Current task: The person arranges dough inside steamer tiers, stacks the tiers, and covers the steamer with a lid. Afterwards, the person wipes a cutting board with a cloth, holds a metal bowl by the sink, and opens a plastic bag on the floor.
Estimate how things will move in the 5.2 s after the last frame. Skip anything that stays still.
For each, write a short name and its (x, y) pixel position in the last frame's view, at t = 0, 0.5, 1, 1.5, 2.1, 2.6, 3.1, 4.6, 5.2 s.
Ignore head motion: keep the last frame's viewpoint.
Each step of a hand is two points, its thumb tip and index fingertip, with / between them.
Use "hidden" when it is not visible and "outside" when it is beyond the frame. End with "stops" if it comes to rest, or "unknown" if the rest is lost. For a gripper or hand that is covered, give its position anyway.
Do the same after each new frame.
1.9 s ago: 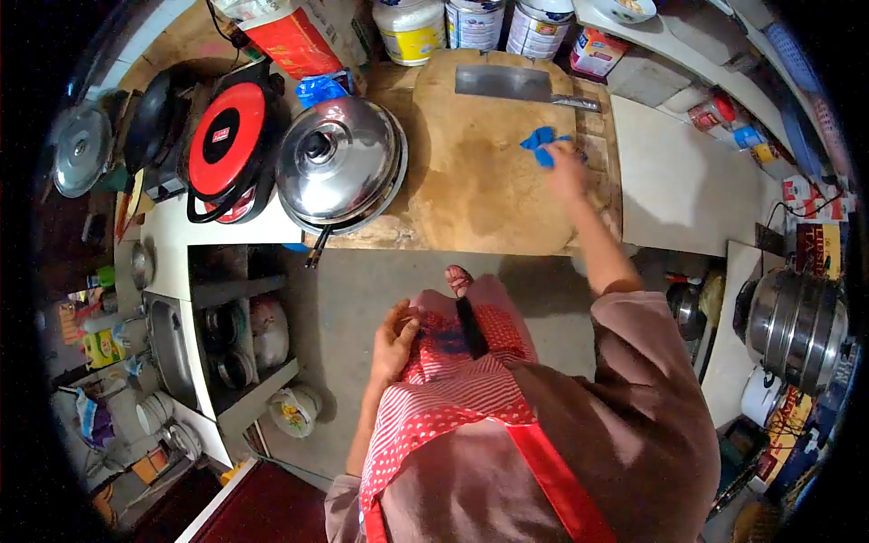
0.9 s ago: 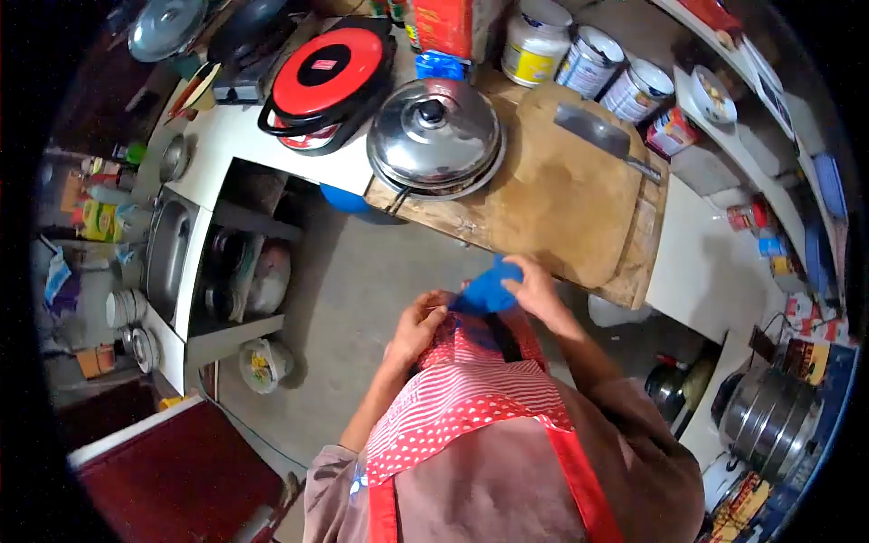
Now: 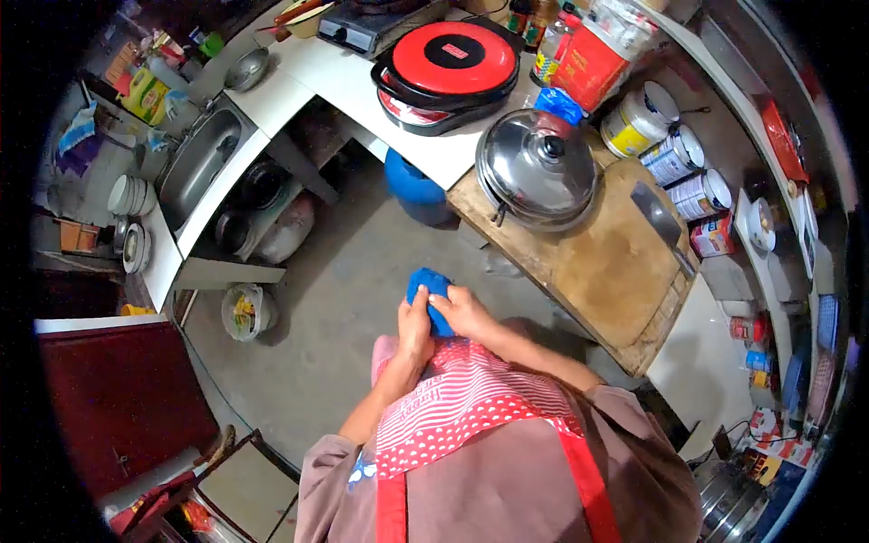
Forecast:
blue cloth: (430, 296) (402, 297) (336, 249) (368, 93) (274, 144) (277, 103) stops
shiny steel bowl: hidden hidden hidden hidden hidden hidden hidden (266, 197) (278, 237)
left hand: (420, 286)/(431, 285) (366, 281)/(389, 286) (304, 262)/(301, 257) (243, 206)/(249, 206) (216, 184)/(223, 185) (225, 204)/(233, 207) (248, 219)/(255, 221) (256, 221)/(259, 224) (254, 254)/(254, 255)
right hand: (431, 300)/(428, 299) (381, 295)/(380, 267) (315, 229)/(316, 219) (351, 94)/(349, 80) (260, 141)/(255, 134) (252, 102)/(271, 88) (291, 265)/(300, 264) (295, 310)/(306, 308) (296, 307)/(306, 305)

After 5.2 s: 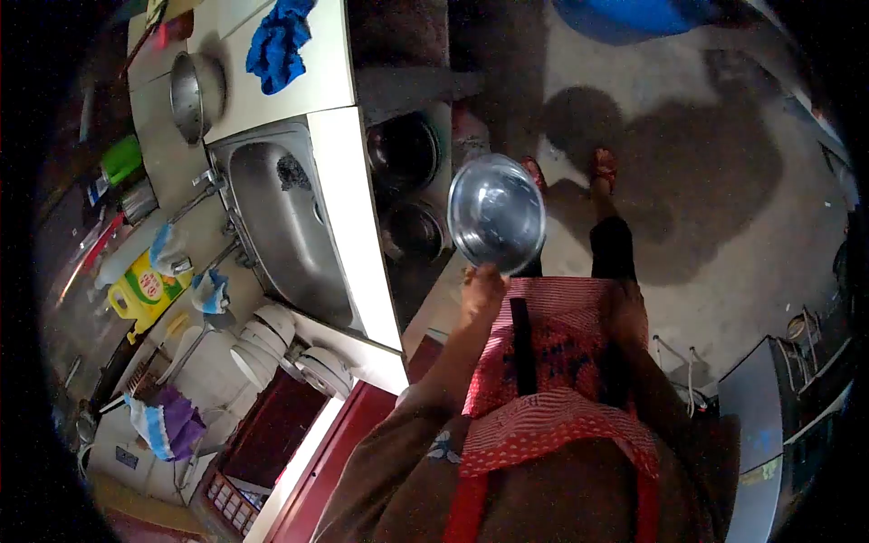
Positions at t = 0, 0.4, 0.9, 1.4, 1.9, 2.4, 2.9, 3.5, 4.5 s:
shiny steel bowl: (497, 213) (503, 246) (431, 294) (312, 315) (393, 283) (454, 194) hidden hidden hidden
left hand: (487, 268)/(485, 266) (494, 309)/(490, 299) (442, 354)/(441, 338) (360, 352)/(365, 348) (411, 340)/(413, 307) (465, 235)/(476, 230) (444, 200)/(457, 195) (401, 400)/(405, 386) (341, 383)/(354, 372)
right hand: (607, 299)/(615, 285) (611, 303)/(620, 293) (642, 258)/(651, 253) (609, 248)/(614, 237) (645, 239)/(650, 236) (663, 288)/(667, 274) (684, 271)/(684, 261) (599, 227)/(602, 222) (514, 287)/(517, 276)

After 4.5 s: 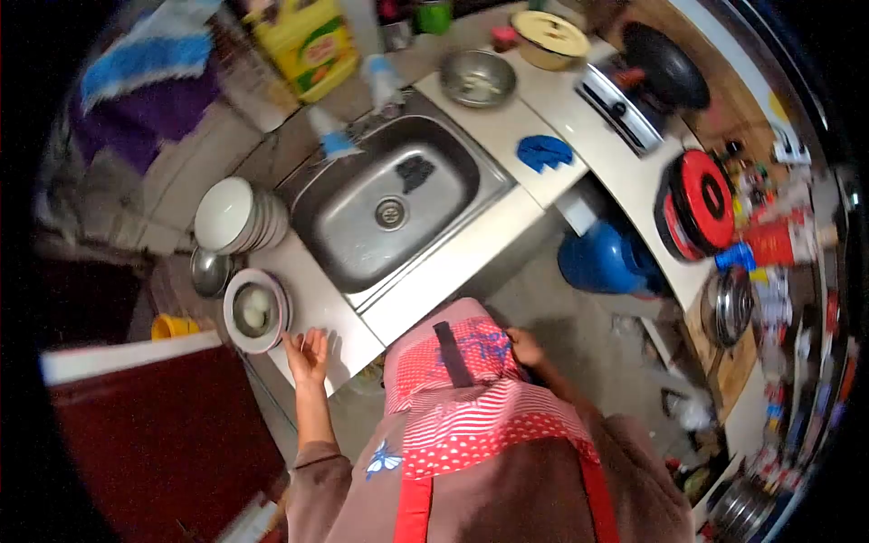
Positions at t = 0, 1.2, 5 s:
left hand: (286, 332)/(303, 334) (494, 347)/(493, 350) unknown
right hand: (503, 345)/(501, 342) (529, 372)/(525, 366) (722, 445)/(722, 440)

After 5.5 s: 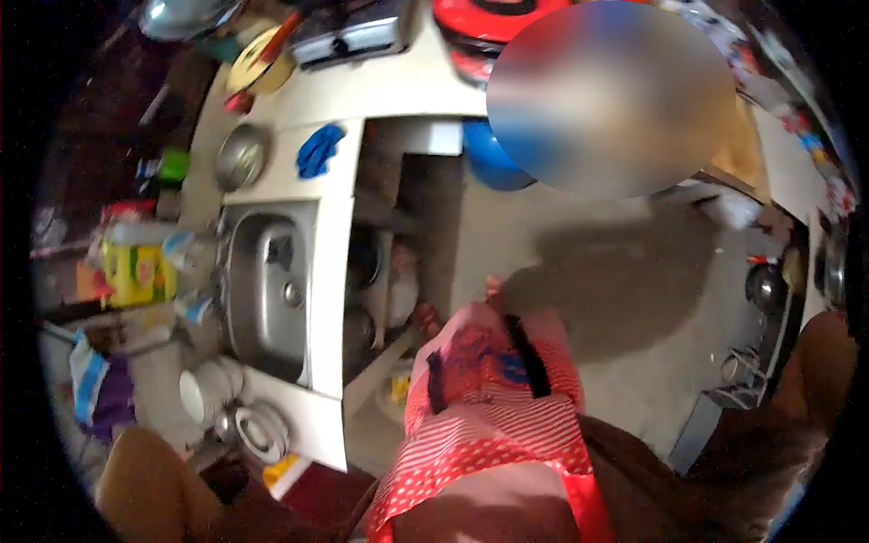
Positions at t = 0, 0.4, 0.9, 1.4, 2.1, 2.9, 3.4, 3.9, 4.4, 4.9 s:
small white scrap: hidden hidden hidden (714, 357) (714, 357) (714, 357) (714, 357) (714, 357) (719, 327) (722, 298)
right hand: (746, 214)/(742, 204) (776, 242)/(769, 218) (585, 442)/(597, 428) (666, 463)/(673, 458) (716, 436)/(714, 432) (765, 372)/(764, 364) (731, 358)/(729, 357) (722, 354)/(719, 355) (702, 355)/(699, 355) (721, 299)/(722, 297)

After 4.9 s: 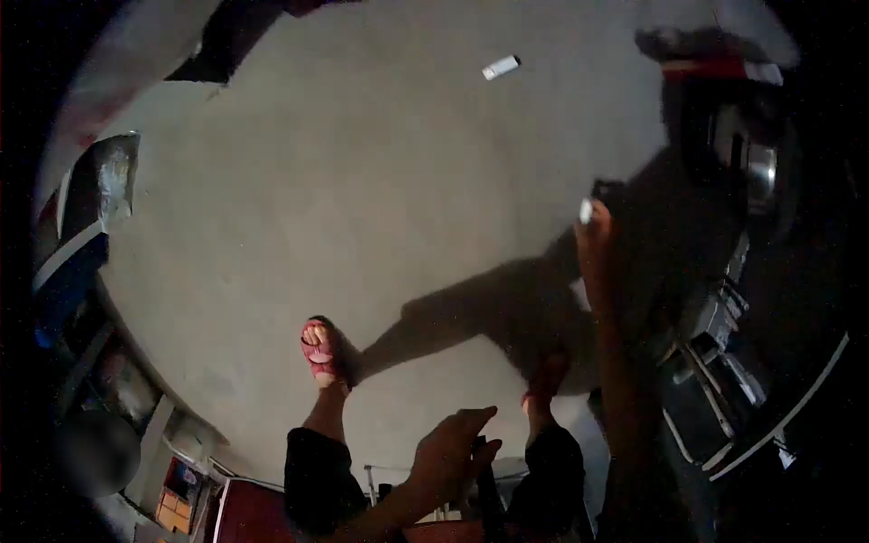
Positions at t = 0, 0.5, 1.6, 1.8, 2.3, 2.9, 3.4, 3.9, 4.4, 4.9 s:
small white scrap: (585, 210) hidden outside outside hidden outside (184, 523) hidden hidden hidden
small white scrap: (501, 67) (511, 85) outside outside hidden outside (183, 523) hidden hidden hidden
left hand: (497, 443)/(491, 410) (401, 430)/(376, 399) outside outside unknown
right hand: (580, 216)/(584, 206) (512, 83)/(509, 71) outside outside unknown

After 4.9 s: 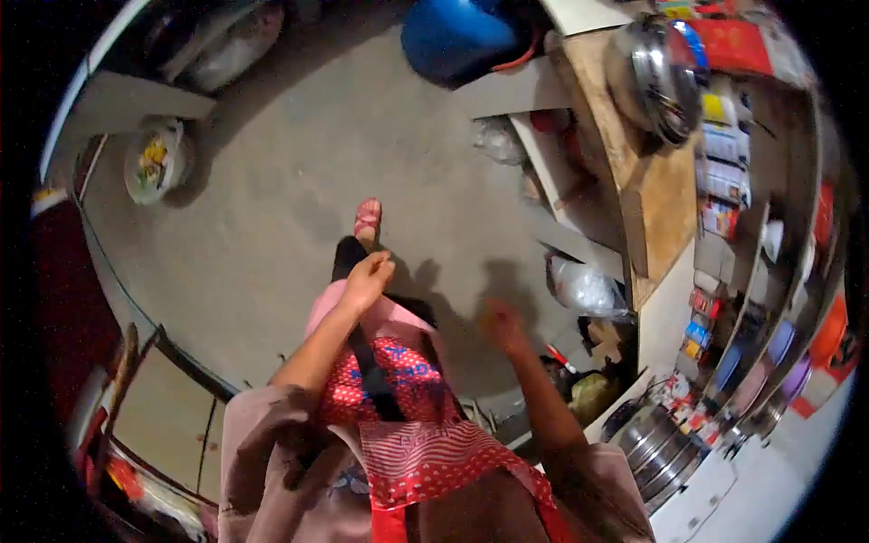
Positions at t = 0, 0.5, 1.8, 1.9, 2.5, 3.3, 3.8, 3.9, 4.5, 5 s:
clear plastic bag with a tan squash: (531, 187) (531, 187) (527, 190) (505, 199) (474, 195) (482, 215) (462, 210) (454, 219) (440, 229) (439, 230)
left hand: (391, 265)/(389, 256) (439, 236)/(432, 231) (477, 222)/(472, 212) (476, 221)/(471, 211) (476, 223)/(474, 213) (477, 236)/(474, 228) (465, 285)/(461, 290) (463, 284)/(459, 288) (468, 275)/(461, 279) (469, 276)/(463, 279)
right hand: (483, 313)/(487, 300) (520, 254)/(518, 243) (510, 226)/(508, 222) (490, 230)/(488, 228) (482, 218)/(487, 204) (501, 225)/(508, 218) (449, 252)/(447, 250) (437, 262)/(436, 260) (431, 269)/(429, 263) (442, 260)/(441, 255)

